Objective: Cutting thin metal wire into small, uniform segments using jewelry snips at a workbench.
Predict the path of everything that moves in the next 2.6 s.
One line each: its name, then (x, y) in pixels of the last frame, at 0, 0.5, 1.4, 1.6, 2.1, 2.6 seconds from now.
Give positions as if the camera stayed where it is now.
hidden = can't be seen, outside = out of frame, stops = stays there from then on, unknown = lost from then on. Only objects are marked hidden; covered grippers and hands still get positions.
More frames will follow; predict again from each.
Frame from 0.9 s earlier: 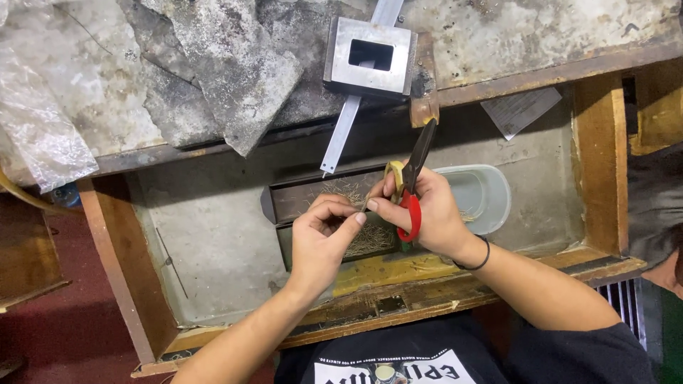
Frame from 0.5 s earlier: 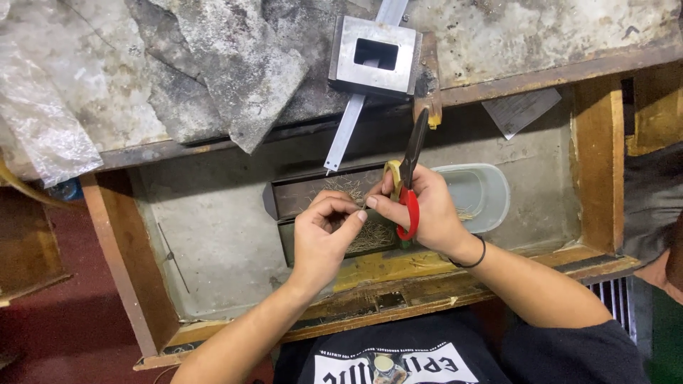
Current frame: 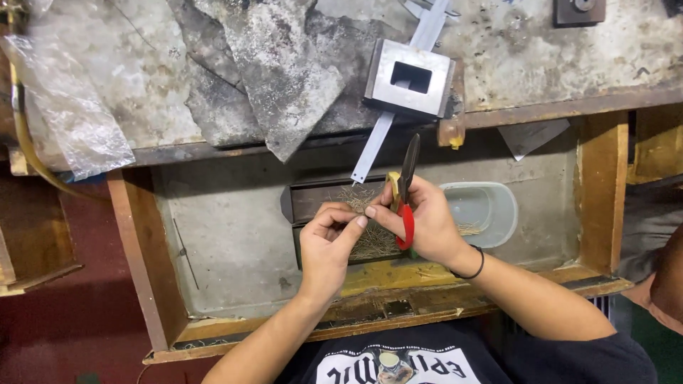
red and yellow handled snips: (403, 195) (400, 190) (402, 191) (404, 196) (402, 200) (396, 207)

